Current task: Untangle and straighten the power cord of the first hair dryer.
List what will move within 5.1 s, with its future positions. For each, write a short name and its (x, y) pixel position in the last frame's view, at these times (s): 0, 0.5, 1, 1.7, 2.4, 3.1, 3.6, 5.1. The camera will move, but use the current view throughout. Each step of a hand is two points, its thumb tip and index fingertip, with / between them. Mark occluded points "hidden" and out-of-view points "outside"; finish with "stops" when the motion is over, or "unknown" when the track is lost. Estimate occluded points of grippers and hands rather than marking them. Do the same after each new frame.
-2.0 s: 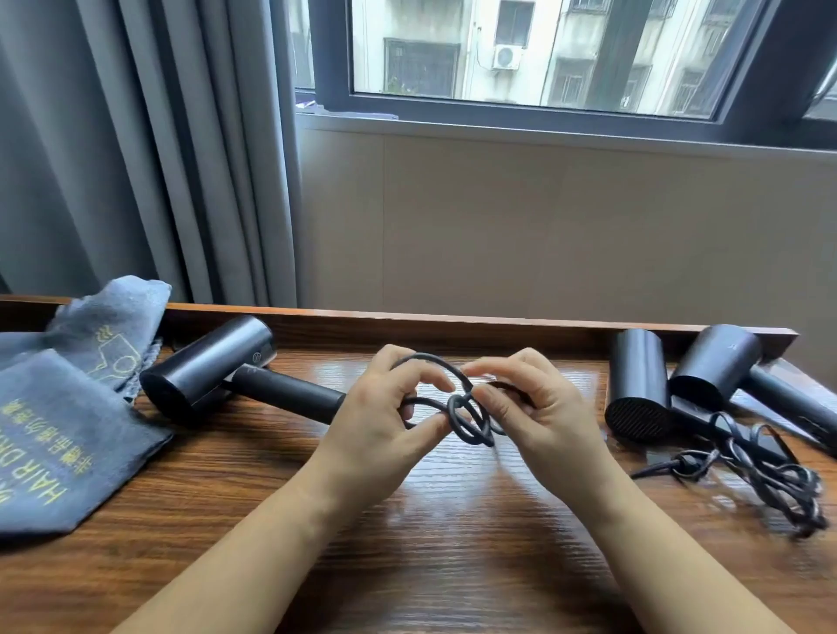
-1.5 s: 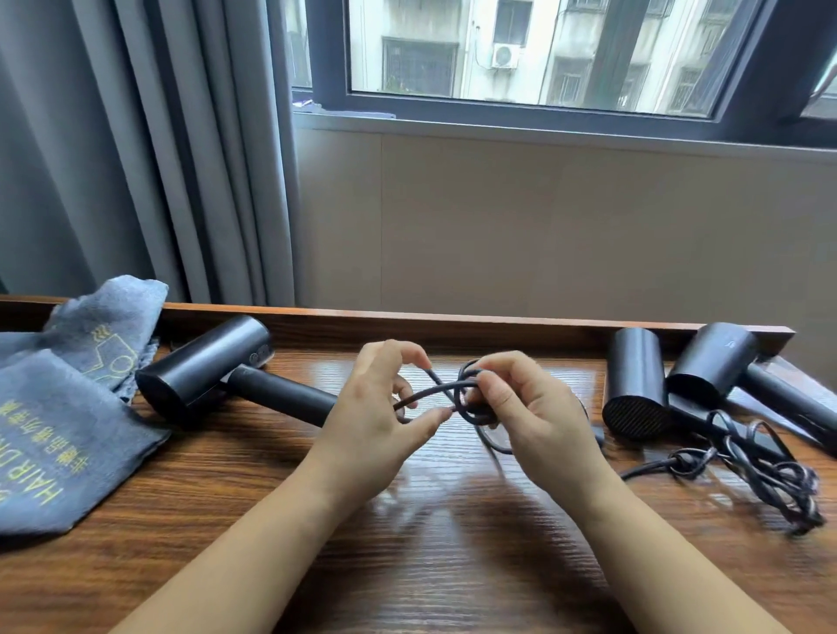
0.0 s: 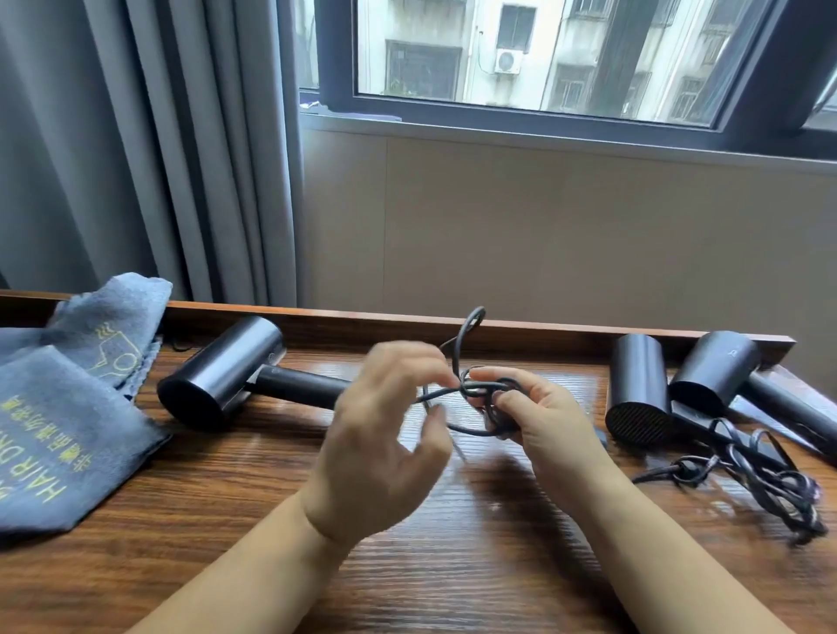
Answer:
left hand: (437, 394)/(451, 374) (408, 366)/(417, 362) (455, 425)/(480, 396) (433, 397)/(444, 415) (475, 423)/(470, 408) (345, 327)/(366, 358) (461, 442)/(485, 473) (432, 390)/(419, 381)
right hand: (496, 401)/(469, 379) (499, 384)/(492, 370) (500, 379)/(483, 397) (508, 398)/(478, 371) (497, 389)/(473, 394) (517, 378)/(508, 374) (552, 360)/(510, 369) (463, 420)/(443, 373)

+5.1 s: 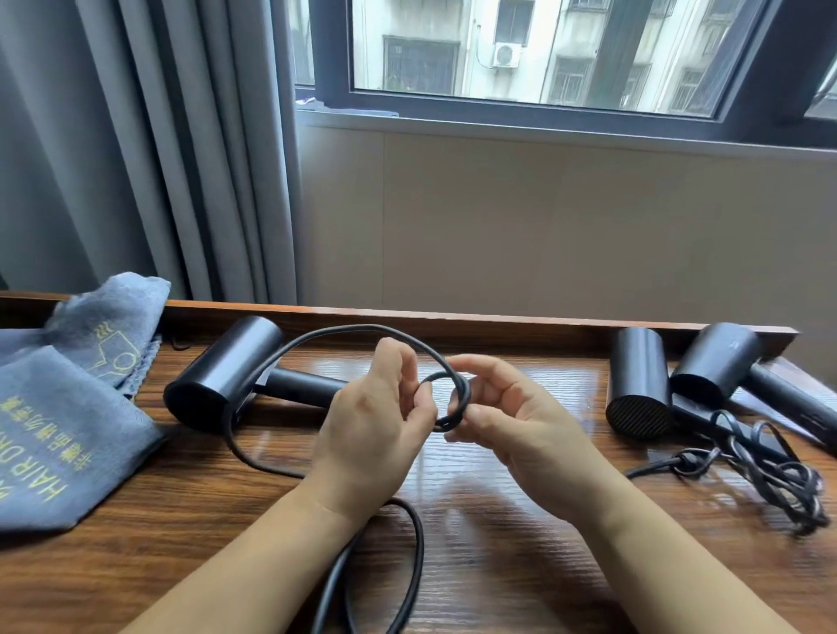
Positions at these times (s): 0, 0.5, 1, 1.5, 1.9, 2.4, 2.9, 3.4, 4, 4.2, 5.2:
left hand: (430, 386)/(417, 377) (421, 364)/(425, 358) (442, 396)/(453, 393) (439, 404)/(433, 402) (414, 375)/(401, 385) (419, 390)/(415, 392) (441, 402)/(448, 409) (441, 398)/(433, 420) (451, 397)/(471, 403) (461, 411)/(488, 404) (429, 377)/(456, 364)
right hand: (462, 415)/(442, 368) (475, 380)/(464, 394) (471, 384)/(458, 392) (487, 406)/(456, 356) (529, 375)/(507, 369) (476, 393)/(470, 397) (489, 412)/(445, 355) (491, 405)/(486, 366) (448, 425)/(433, 421) (440, 436)/(434, 439) (516, 364)/(517, 351)

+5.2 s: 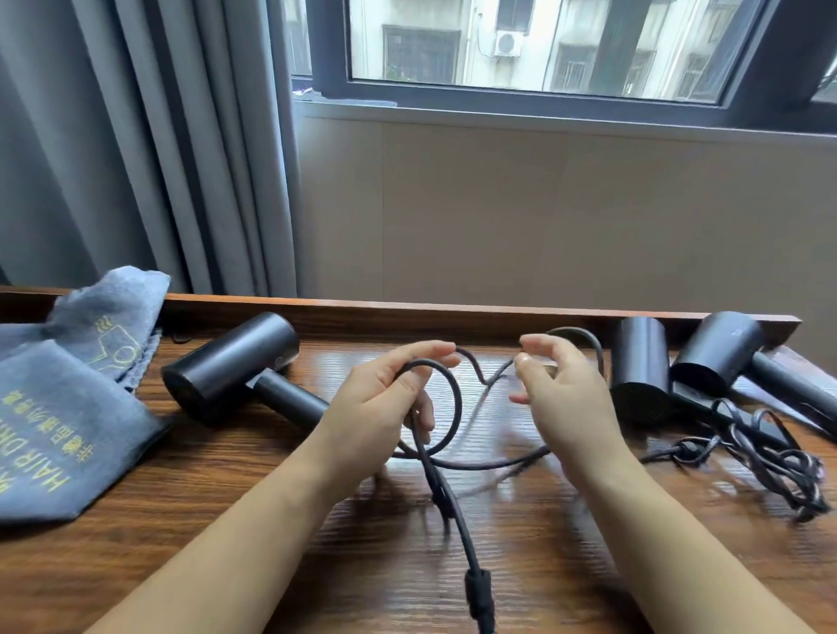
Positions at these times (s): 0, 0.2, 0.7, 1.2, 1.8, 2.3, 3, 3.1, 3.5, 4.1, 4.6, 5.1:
left hand: (426, 367)/(453, 354) (446, 391)/(483, 386) (458, 407)/(475, 423) (441, 389)/(464, 410) (455, 417)/(478, 433) (451, 384)/(468, 406) (441, 402)/(458, 427) (444, 385)/(459, 399) (396, 350)/(419, 356) (407, 364)/(433, 342) (388, 347)/(418, 324) (434, 376)/(433, 338)
right hand: (514, 354)/(515, 341) (468, 381)/(458, 337) (550, 362)/(539, 326) (518, 337)/(501, 347) (477, 413)/(444, 386) (538, 358)/(501, 338) (476, 422)/(440, 412) (469, 415)/(460, 423) (535, 372)/(539, 361) (486, 282)/(463, 264) (482, 361)/(485, 378) (491, 317)/(471, 308)

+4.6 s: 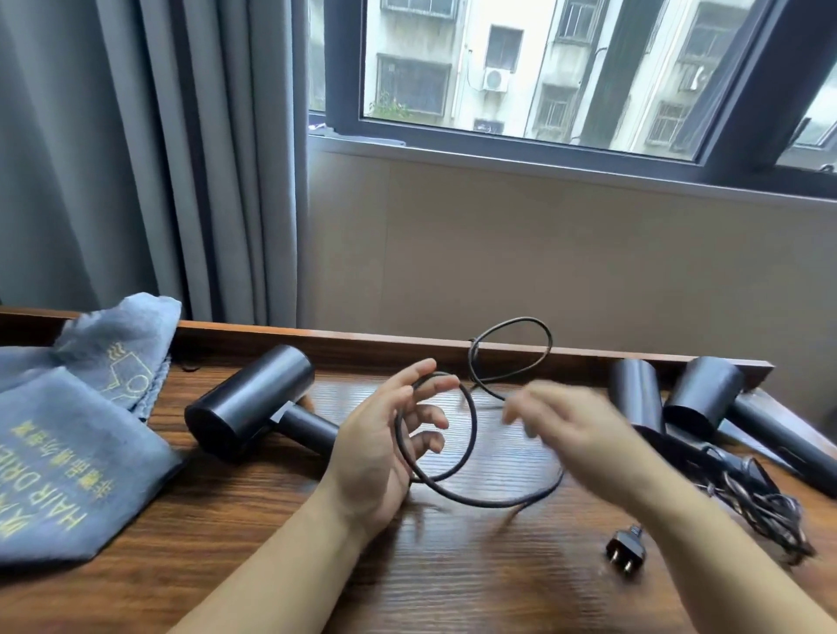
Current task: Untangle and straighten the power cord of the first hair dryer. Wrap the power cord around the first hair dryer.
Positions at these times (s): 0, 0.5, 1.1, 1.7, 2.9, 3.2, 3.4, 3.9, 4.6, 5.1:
black folding hair dryer with cord: (265, 407) (272, 405) (270, 407) (241, 415) (423, 410) (426, 430) (435, 434) (437, 460) (377, 395) (401, 387)
left hand: (411, 388)/(439, 366) (457, 419)/(453, 381) (459, 444)/(447, 377) (350, 378)/(337, 354) (452, 420)/(404, 367) (441, 447)/(417, 377) (448, 457)/(431, 385) (428, 439)/(451, 462) (362, 359)/(433, 380) (393, 370)/(383, 350)
right hand: (505, 408)/(504, 422) (505, 361)/(485, 351) (476, 365)/(470, 349) (427, 468)/(418, 463) (531, 374)/(510, 375) (506, 380)/(493, 382) (490, 384)/(485, 389) (547, 375)/(574, 329) (455, 424)/(441, 433) (439, 456)/(455, 463)

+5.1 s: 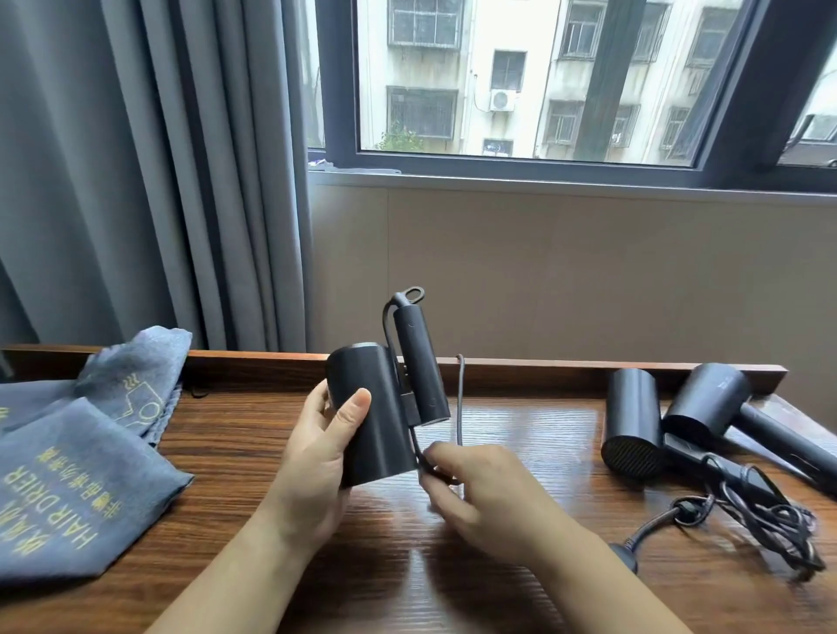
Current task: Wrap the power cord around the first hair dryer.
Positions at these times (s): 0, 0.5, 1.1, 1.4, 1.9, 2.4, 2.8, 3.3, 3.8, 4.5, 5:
black folding hair dryer with cord: (385, 405) (397, 393) (392, 463) (373, 575) (346, 403) (372, 432) (333, 535) (320, 365) (370, 446) (321, 494) (331, 354)
left hand: (373, 389)/(369, 370) (416, 432)/(359, 344) (400, 490)/(397, 379) (364, 574)/(406, 469) (316, 381)/(366, 376) (379, 458)/(352, 367) (311, 527)/(369, 442) (298, 337)/(320, 335) (378, 475)/(368, 376) (299, 449)/(358, 438) (323, 326)/(313, 319)
right hand: (423, 472)/(440, 479) (426, 488)/(425, 483) (470, 465)/(477, 469) (473, 518)/(524, 475) (444, 498)/(448, 511) (436, 520)/(459, 524) (467, 400)/(483, 400) (417, 473)/(437, 487) (422, 495)/(433, 489) (456, 434)/(466, 446) (402, 501)/(420, 511)

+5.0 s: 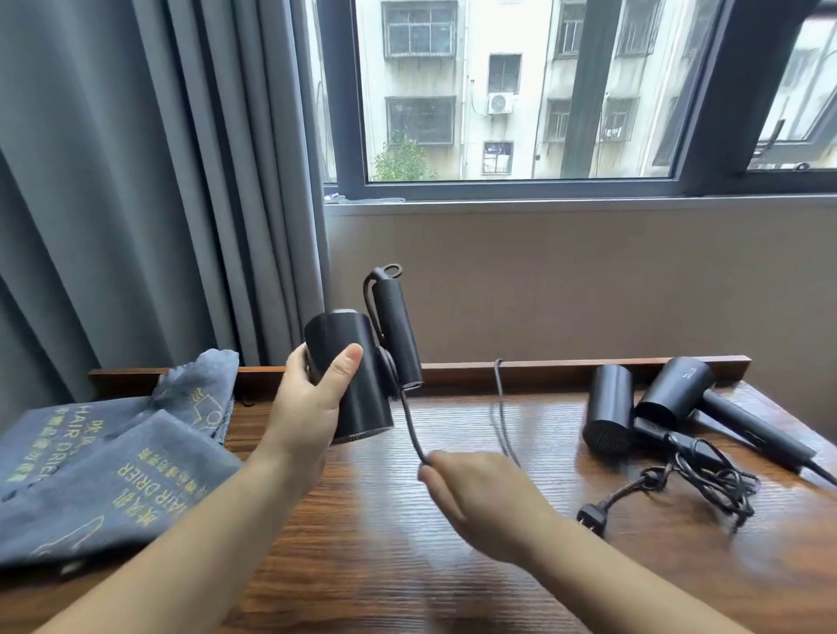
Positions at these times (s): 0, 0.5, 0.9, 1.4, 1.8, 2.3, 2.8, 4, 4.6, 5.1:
black folding hair dryer with cord: (364, 366) (395, 458) (381, 504) (370, 373) (384, 408) (389, 515) (398, 391) (388, 522) (401, 425) (380, 439)
left hand: (359, 347)/(348, 341) (414, 469)/(405, 411) (370, 484)/(403, 446) (348, 346)/(380, 353) (399, 411)/(368, 365) (386, 509)/(412, 446) (387, 374)/(401, 360) (378, 510)/(412, 449) (399, 398)/(389, 395) (365, 423)/(321, 422)
right hand: (420, 468)/(434, 479) (426, 475)/(442, 459) (469, 431)/(485, 425) (448, 475)/(468, 494) (426, 479)/(430, 481) (491, 401)/(502, 398) (468, 431)/(473, 457) (478, 456)/(462, 462) (444, 467)/(426, 466) (375, 495)/(404, 433)

